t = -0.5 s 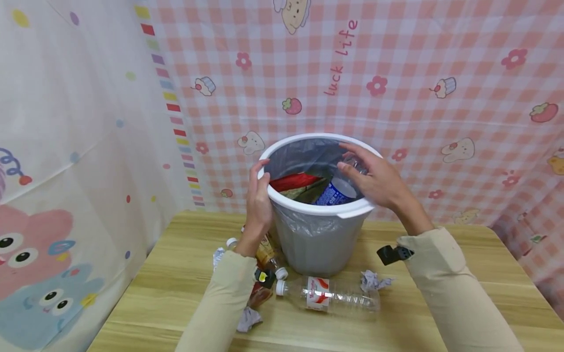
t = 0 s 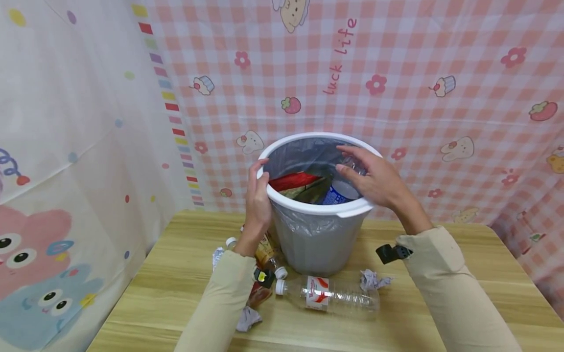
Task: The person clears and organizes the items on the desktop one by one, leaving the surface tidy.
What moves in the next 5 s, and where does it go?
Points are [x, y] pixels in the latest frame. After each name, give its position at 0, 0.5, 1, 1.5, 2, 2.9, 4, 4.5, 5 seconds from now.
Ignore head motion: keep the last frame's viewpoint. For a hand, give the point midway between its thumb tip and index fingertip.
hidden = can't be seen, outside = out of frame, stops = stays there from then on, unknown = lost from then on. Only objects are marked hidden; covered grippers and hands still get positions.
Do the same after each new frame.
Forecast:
right hand: [333, 159] [333, 159] [338, 156] [354, 157] [378, 163] [402, 195] [377, 241] [368, 253] [364, 259]

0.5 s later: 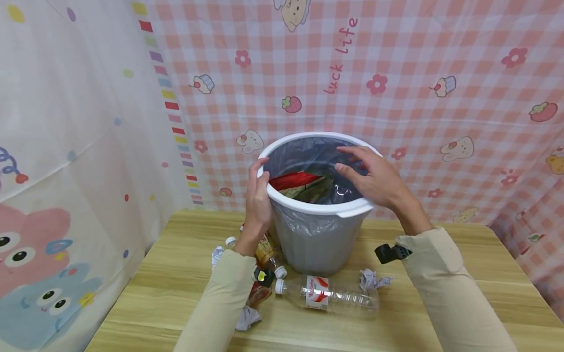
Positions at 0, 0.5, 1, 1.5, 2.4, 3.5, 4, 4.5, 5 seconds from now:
right hand: [333, 158] [339, 156] [354, 157] [378, 163] [402, 195] [376, 241] [367, 252] [363, 259] [361, 264]

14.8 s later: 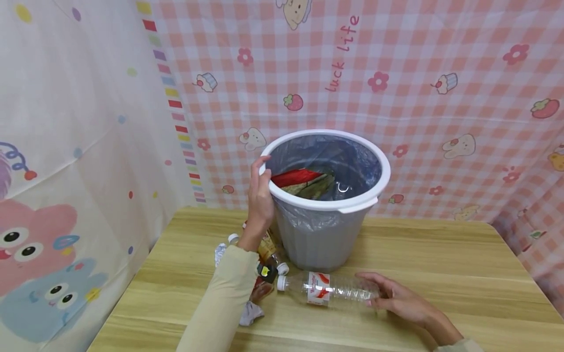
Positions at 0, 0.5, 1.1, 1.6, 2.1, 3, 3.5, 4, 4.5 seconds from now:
clear plastic bottle with red and white label: [330, 288] [331, 289] [337, 285] [340, 284] [345, 282] [355, 276] [362, 270] [372, 257] [387, 237]
right hand: [356, 282] [357, 279] [362, 274] [367, 270] [373, 264] [383, 255] [393, 248] [407, 236] [429, 219]

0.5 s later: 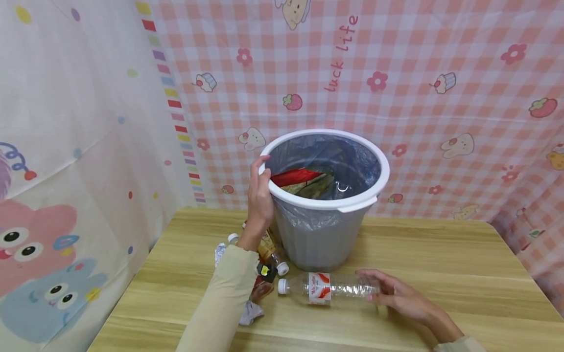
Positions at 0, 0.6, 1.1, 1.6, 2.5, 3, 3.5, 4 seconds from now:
clear plastic bottle with red and white label: [330, 288] [336, 284] [340, 283] [345, 281] [354, 275] [361, 269] [371, 255] [387, 236]
right hand: [356, 279] [362, 273] [366, 269] [372, 264] [383, 254] [393, 247] [406, 235] [428, 218]

